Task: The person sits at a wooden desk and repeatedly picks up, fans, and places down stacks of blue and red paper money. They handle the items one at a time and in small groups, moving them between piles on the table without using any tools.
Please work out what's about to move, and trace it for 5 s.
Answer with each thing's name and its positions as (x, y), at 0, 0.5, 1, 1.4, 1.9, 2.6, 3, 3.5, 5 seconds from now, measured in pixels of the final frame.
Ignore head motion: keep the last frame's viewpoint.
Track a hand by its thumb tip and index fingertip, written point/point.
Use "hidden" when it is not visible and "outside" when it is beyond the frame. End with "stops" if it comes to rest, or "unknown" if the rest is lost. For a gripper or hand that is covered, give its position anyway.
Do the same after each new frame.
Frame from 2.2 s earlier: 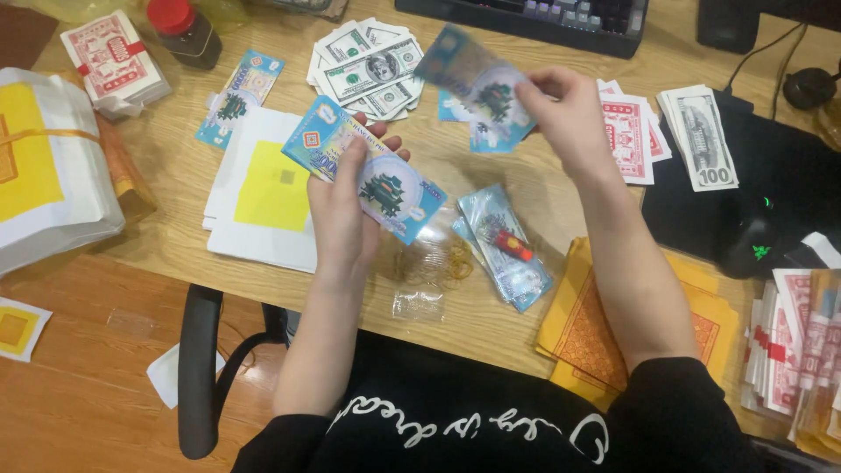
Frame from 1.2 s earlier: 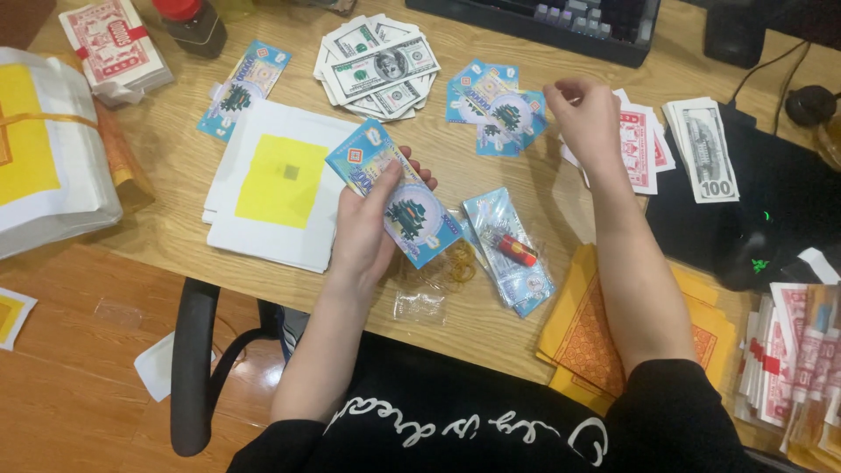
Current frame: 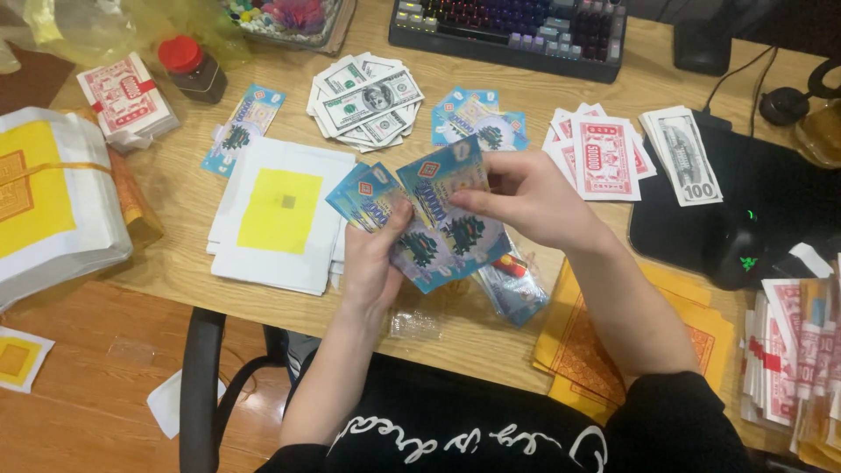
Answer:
thick stack of blue paper money: (392, 226) (387, 226) (385, 230) (386, 227) (380, 226) (385, 226) (381, 226) (384, 227) (456, 234)
few blue paper notes: (453, 208) (449, 217) (451, 228) (455, 183) (438, 223) (449, 187) (431, 220) (427, 220) (529, 176)
left hand: (407, 197)/(401, 182) (409, 209)/(392, 182) (409, 212)/(391, 182) (414, 202)/(394, 176) (412, 205)/(396, 182) (391, 189)/(387, 176) (409, 207)/(392, 185) (402, 209)/(399, 184) (468, 216)/(459, 193)
right hand: (451, 205)/(451, 192) (437, 216)/(447, 210) (442, 221)/(464, 216) (445, 183)/(469, 182) (428, 215)/(445, 201) (452, 177)/(465, 133) (427, 227)/(421, 178) (418, 212)/(415, 189) (489, 203)/(459, 163)

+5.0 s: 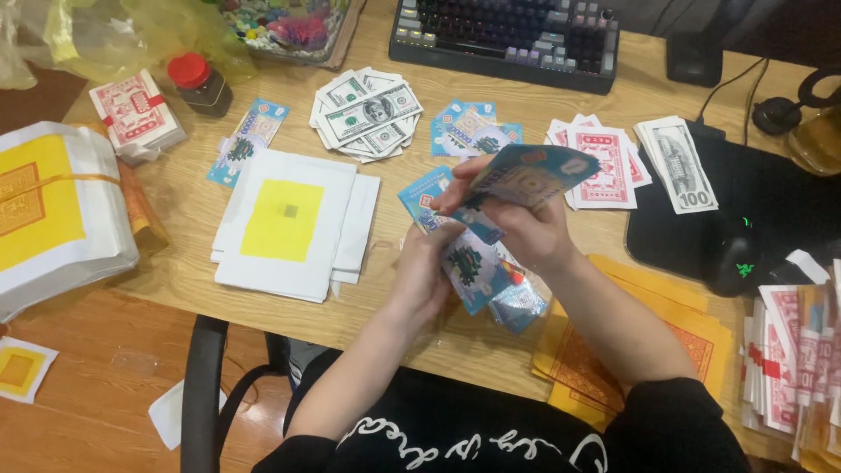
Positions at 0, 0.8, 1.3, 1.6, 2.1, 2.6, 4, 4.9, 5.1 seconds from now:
thick stack of blue paper money: (455, 242) (455, 244) (394, 232) (373, 223) (365, 232) (387, 236) (380, 235) (372, 236) (374, 239)
few blue paper notes: (522, 184) (517, 184) (463, 156) (480, 124) (477, 133) (463, 136) stops
few blue paper notes: hidden hidden hidden hidden hidden hidden (428, 233) (439, 221) (445, 197)
left hand: (465, 223)/(456, 201) (464, 237)/(458, 213) (422, 206)/(399, 189) (364, 194)/(364, 176) (368, 203)/(365, 199) (395, 202)/(380, 190) (399, 212)/(387, 198) (388, 207)/(372, 198) (389, 207)/(372, 195)
right hand: (484, 210)/(454, 172) (477, 215)/(453, 184) (481, 141)/(479, 110) (517, 102)/(516, 104) (508, 116)/(501, 115) (459, 147)/(449, 138) (410, 232)/(420, 221) (430, 218)/(429, 196) (435, 195)/(437, 172)

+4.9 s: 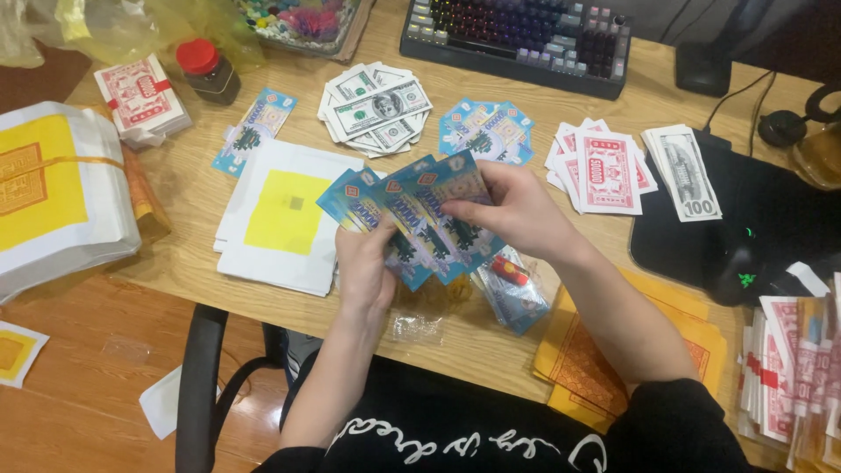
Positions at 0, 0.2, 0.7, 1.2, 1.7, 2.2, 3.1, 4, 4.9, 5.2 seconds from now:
thick stack of blue paper money: (381, 229) (384, 232) (383, 229) (398, 234) (473, 233) (470, 223) (375, 198) (384, 220) (401, 242) (411, 250)
few blue paper notes: (449, 217) (457, 192) (422, 209) (483, 194) (552, 157) (551, 159) (526, 81) (490, 138) stops
red lighter: (507, 269) (507, 269) (507, 269) (507, 269) (507, 269) (507, 269) (507, 269) (507, 269) (475, 200) (408, 268)
left hand: (399, 200)/(382, 190) (401, 200)/(383, 187) (366, 198)/(388, 179) (400, 205)/(400, 195) (491, 225)/(479, 192) (486, 213)/(476, 184) (387, 174)/(389, 167) (393, 199)/(401, 181) (353, 203)/(426, 186) (388, 214)/(441, 191)
right hand: (441, 212)/(441, 190) (447, 189)/(450, 166) (411, 209)/(418, 195) (456, 184)/(433, 177) (521, 177)/(510, 124) (510, 184)/(496, 136) (574, 86)/(576, 92) (484, 90)/(491, 70) (474, 206)/(472, 180) (418, 268)/(405, 263)

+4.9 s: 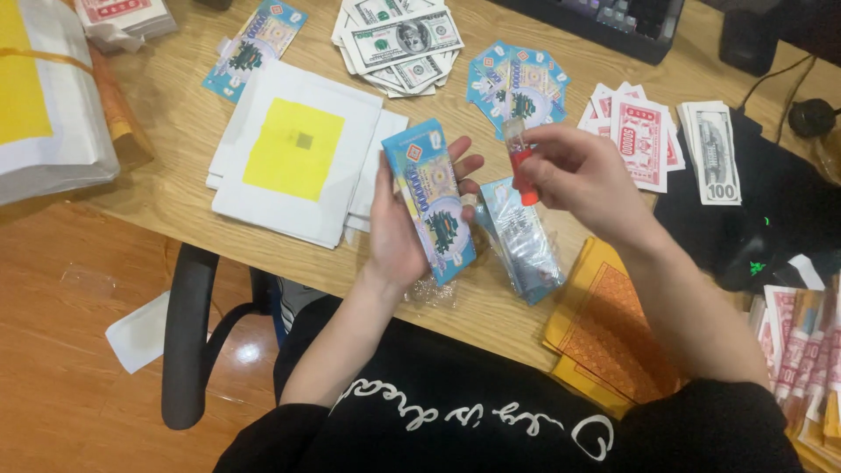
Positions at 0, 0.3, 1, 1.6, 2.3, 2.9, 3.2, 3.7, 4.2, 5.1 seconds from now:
thick stack of blue paper money: (430, 201) (437, 210) (419, 200) (413, 192) (419, 204) (463, 209) (477, 217) (467, 203) (453, 205) (446, 216)
red lighter: (522, 163) (447, 232) (430, 211) (431, 219) (435, 196) (453, 237) (465, 240) (471, 224) (460, 208) hidden
left hand: (381, 152)/(464, 140) (417, 168)/(477, 149) (408, 169)/(453, 135) (378, 173)/(433, 126) (388, 171)/(454, 143) (446, 174)/(523, 173) (453, 173)/(529, 179) (425, 161)/(505, 160) (407, 174)/(482, 153) (443, 195)/(487, 142)
right hand: (520, 170)/(519, 141) (456, 233)/(442, 227) (425, 220)/(442, 203) (432, 231)/(443, 217) (440, 208)/(448, 192) (468, 253)/(474, 241) (491, 247)/(492, 235) (482, 237)/(487, 222) (462, 225)/(467, 210) (450, 252)/(444, 237)

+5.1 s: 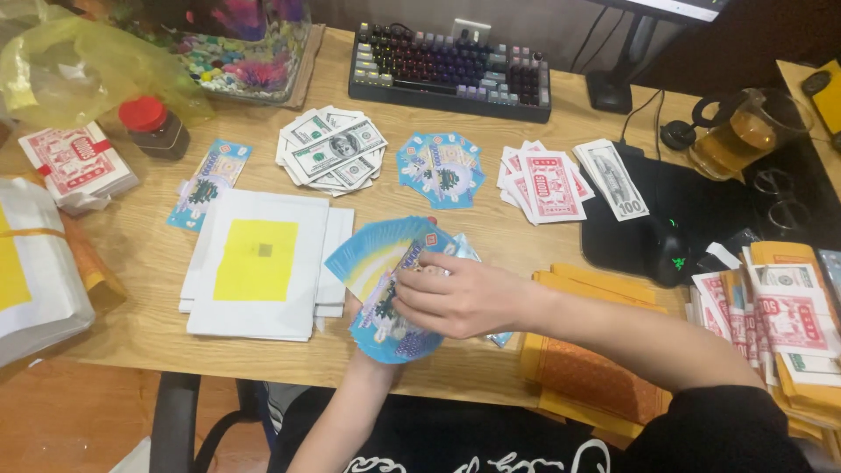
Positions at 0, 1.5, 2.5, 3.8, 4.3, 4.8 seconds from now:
thick stack of blue paper money: (394, 286) (391, 279) (373, 227) (431, 234) (431, 256) (435, 264)
red lighter: hidden (399, 288) (446, 240) (438, 337) stops
left hand: (387, 270)/(414, 219) (357, 265)/(410, 235) (369, 246)/(349, 235) (415, 246)/(379, 202) (421, 261)/(416, 252) (431, 267)/(422, 269)
right hand: (404, 316)/(397, 305) (404, 296)/(414, 288) (436, 257)/(443, 237) (429, 255)/(434, 223) (446, 240)/(449, 185) (454, 241)/(456, 231)

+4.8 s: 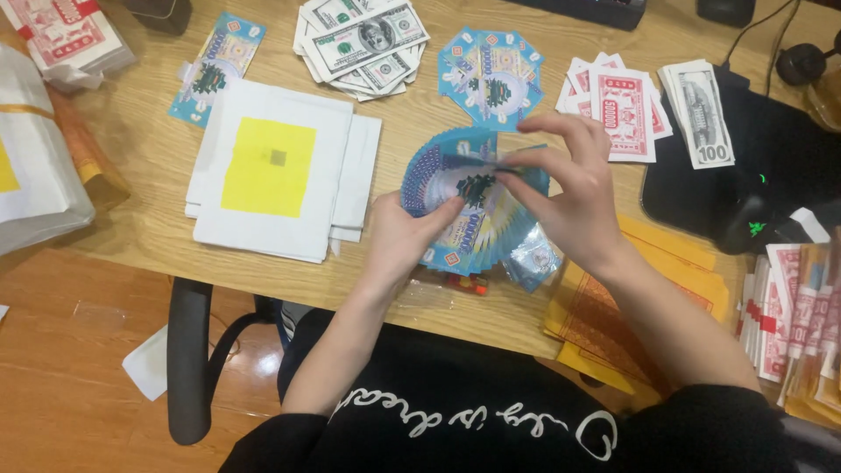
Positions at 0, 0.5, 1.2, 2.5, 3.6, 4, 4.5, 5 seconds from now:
few blue paper notes: (506, 177) (494, 213) (483, 215) (476, 227) (485, 75) stops
left hand: (466, 201)/(455, 201) (492, 207)/(492, 167) (459, 189)/(463, 176) (482, 258)/(503, 234) (494, 246)/(482, 250) stops
right hand: (499, 173)/(504, 161) (532, 189)/(526, 174) (520, 189)/(510, 172) (493, 205)/(472, 179) (471, 163)/(443, 149) (470, 167)/(428, 160) (472, 169)/(433, 163) (460, 181)/(444, 155)

